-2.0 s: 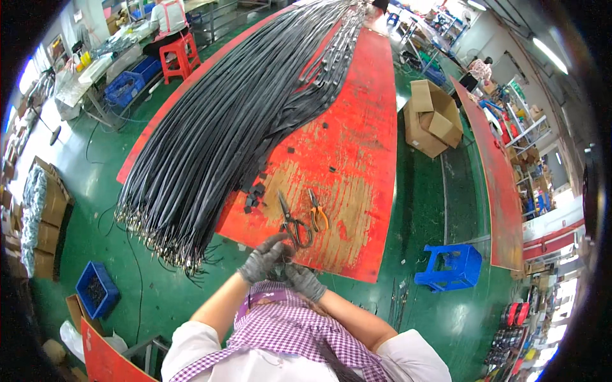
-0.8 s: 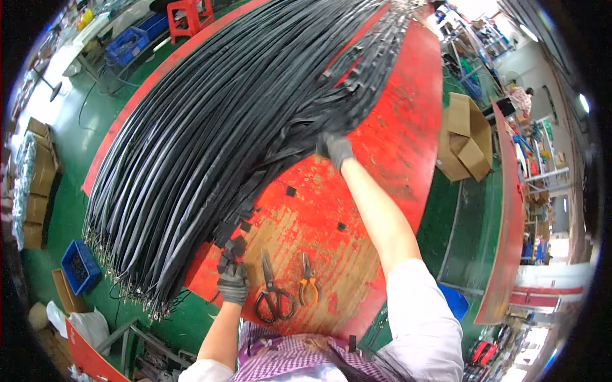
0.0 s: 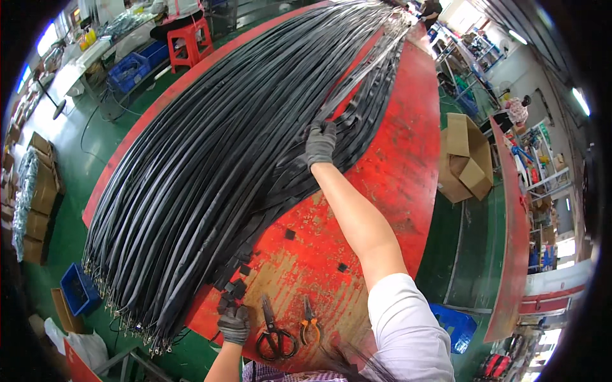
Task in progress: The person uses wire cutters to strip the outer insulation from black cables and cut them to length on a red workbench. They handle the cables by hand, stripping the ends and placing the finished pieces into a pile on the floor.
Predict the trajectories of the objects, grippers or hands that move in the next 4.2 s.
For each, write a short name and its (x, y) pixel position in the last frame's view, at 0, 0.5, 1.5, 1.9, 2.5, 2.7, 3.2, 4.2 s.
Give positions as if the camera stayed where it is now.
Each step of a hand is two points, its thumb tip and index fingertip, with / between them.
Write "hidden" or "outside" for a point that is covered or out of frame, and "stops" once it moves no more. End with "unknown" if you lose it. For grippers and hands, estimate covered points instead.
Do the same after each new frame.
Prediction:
flat black cable sleeve: (354, 80) (373, 90) (412, 201) (407, 209) (401, 241) stops
left hand: (243, 313)/(243, 309) (245, 310)/(243, 306) (240, 307)/(241, 302) (239, 303)/(237, 296) (231, 295)/(230, 299) (240, 334)/(244, 331) outside (357, 367)/(356, 361)
right hand: (317, 122)/(317, 125) (395, 27)/(382, 28) (357, 300)/(352, 302) (348, 310)/(347, 314) outside outside outside (329, 377)/(327, 374)

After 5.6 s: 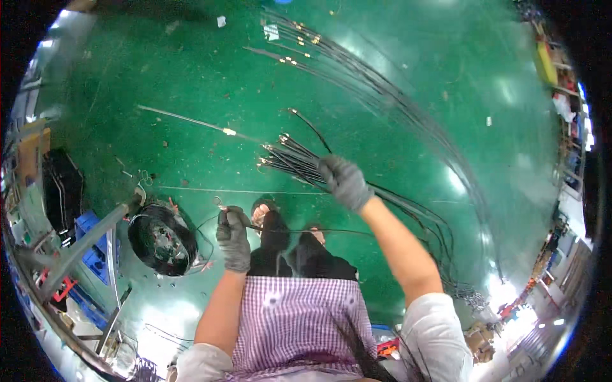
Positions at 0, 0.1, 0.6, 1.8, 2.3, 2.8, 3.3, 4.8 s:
thin steel cable with brass fitting and rod tip: (292, 153) (309, 225) hidden hidden hidden hidden hidden hidden
black cable with metal terminals: (306, 230) (285, 277) hidden hidden hidden hidden hidden hidden
left hand: (230, 214)/(235, 208) (218, 254)/(227, 248) unknown
right hand: (323, 165)/(320, 159) (338, 243)/(331, 229) unknown

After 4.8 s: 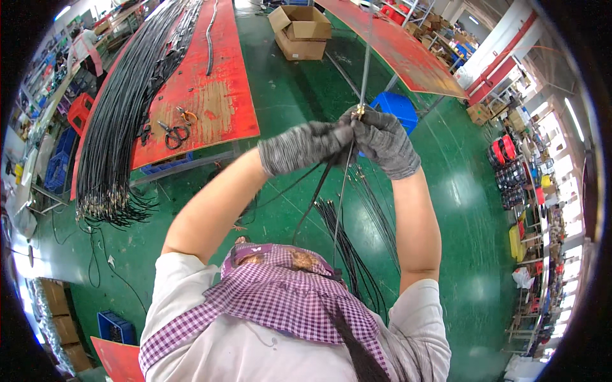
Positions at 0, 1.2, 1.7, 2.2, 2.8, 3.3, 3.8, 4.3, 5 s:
thin steel cable with brass fitting and rod tip: (359, 120) (309, 137) (254, 126) (163, 69) (161, 141) (186, 141) (229, 158) (220, 170) (223, 178)
black cable with metal terminals: (318, 189) (312, 169) (260, 175) (184, 110) (171, 162) (193, 171) (232, 200) hidden hidden
left hand: (343, 135)/(347, 143) (308, 149)/(307, 137) (253, 136)/(261, 135) (158, 75)/(160, 79) (162, 144)/(164, 146) (186, 143)/(188, 146) (229, 165)/(231, 167) (220, 177)/(225, 181) (223, 184)/(229, 188)
right hand: (354, 127)/(345, 123) (309, 141)/(308, 137) (251, 125)/(250, 130) (175, 70)/(173, 73) (174, 139)/(184, 131) (230, 179)/(236, 172) (311, 252)/(316, 256) (289, 238)/(293, 240) (294, 257)/(298, 253)

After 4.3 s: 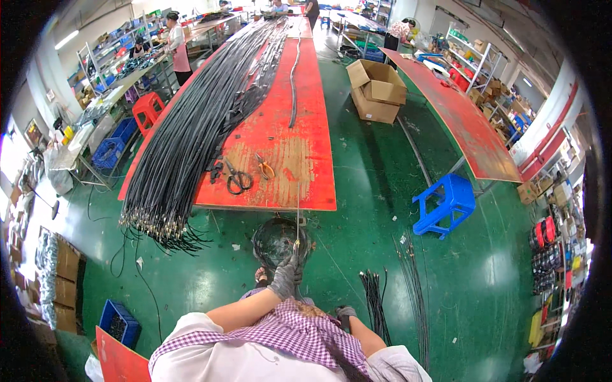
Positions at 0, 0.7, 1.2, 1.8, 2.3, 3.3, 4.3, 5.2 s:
thin steel cable with brass fitting and rod tip: (296, 248) (298, 256) (298, 254) (295, 252) (293, 251) (289, 253) (278, 246) (242, 213)
black cable with metal terminals: hidden hidden hidden hidden hidden hidden (285, 286) (248, 232)
left hand: (296, 256)/(300, 260) (297, 263)/(301, 267) (297, 261)/(299, 266) (295, 259)/(299, 263) (292, 257)/(296, 261) (289, 259)/(293, 263) (278, 252)/(282, 256) (242, 217)/(245, 220)
right hand: (334, 310)/(337, 311) (332, 327)/(336, 323) (332, 326)/(337, 324) (332, 327)/(337, 323) (335, 322)/(338, 320) (335, 320)/(338, 321) (319, 291)/(322, 291) (262, 173)/(274, 168)

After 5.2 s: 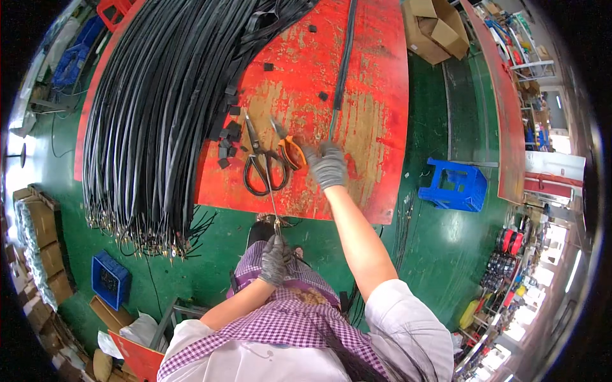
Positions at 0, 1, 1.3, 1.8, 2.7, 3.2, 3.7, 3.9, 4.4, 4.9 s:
thin steel cable with brass fitting and rod tip: (277, 227) (305, 250) (313, 258) (307, 232) (335, 214) (331, 191) (290, 241) (288, 252) (308, 245) (310, 232)
black cable with metal terminals: (292, 267) (328, 283) (341, 292) (327, 270) (330, 248) (321, 241) (303, 271) (295, 279) (303, 266) (296, 261)
metal pull rod with green cord loop: (332, 129) (365, 166) (365, 169) (356, 213) (338, 196) (350, 194) (341, 188) (333, 186) (341, 182) (326, 197)
left hand: (279, 236)/(283, 242) (307, 257)/(313, 261) (317, 269)/(322, 273) (309, 237)/(314, 239) (331, 219)/(335, 222) (329, 198)/(330, 197) (288, 249)/(292, 252) (284, 260)/(287, 264) (302, 252)/(306, 257) (303, 241)/(304, 246)
right hand: (309, 153)/(327, 145) (355, 172)/(359, 176) (351, 176)/(352, 180) (340, 282)/(333, 271) (344, 226)/(344, 216) (349, 209)/(348, 209) (338, 203)/(333, 192) (330, 198)/(327, 186) (348, 190)/(334, 183) (320, 219)/(319, 208)

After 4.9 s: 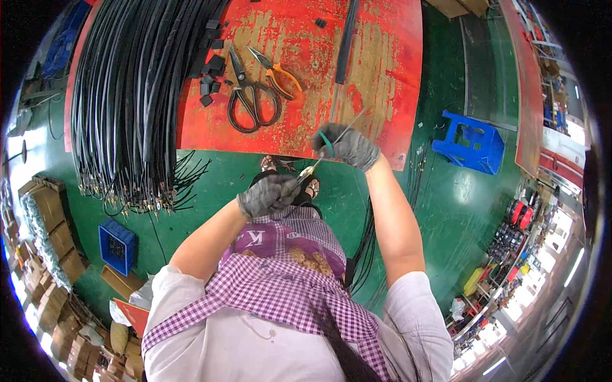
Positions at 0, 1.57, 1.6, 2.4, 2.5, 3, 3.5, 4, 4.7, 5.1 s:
flat black cable sleeve: (346, 41) (346, 41) (346, 41) (369, 42) (368, 41) (369, 45) (369, 44) (366, 44) (364, 33) (366, 28)
thin steel cable with brass fitting and rod tip: (306, 174) (374, 241) (371, 239) (351, 228) (351, 200) (355, 150) (354, 115) (351, 105) (355, 98) hidden
black cable with metal terminals: (290, 208) (336, 273) (335, 271) (343, 250) (342, 226) (346, 174) (348, 167) (343, 166) hidden hidden
metal pull rod with green cord loop: (327, 134) (361, 147) (359, 144) (333, 157) (333, 157) (333, 157) hidden hidden hidden hidden
left hand: (298, 184)/(300, 190) (355, 254)/(368, 246) (353, 253)/(365, 243) (375, 61)/(372, 73) (374, 61)/(368, 74) (376, 64)/(366, 76) (378, 64)/(368, 77) (376, 65)/(367, 79) (373, 48)/(368, 59) (378, 55)/(373, 65)
right hand: (317, 157)/(317, 145) (367, 251)/(365, 235) (365, 251)/(362, 235) (348, 237)/(341, 239) (349, 213)/(339, 219) (354, 155)/(344, 165) (352, 117)/(341, 128) (345, 109)/(341, 117) (352, 102)/(350, 108) (351, 85)/(351, 92)

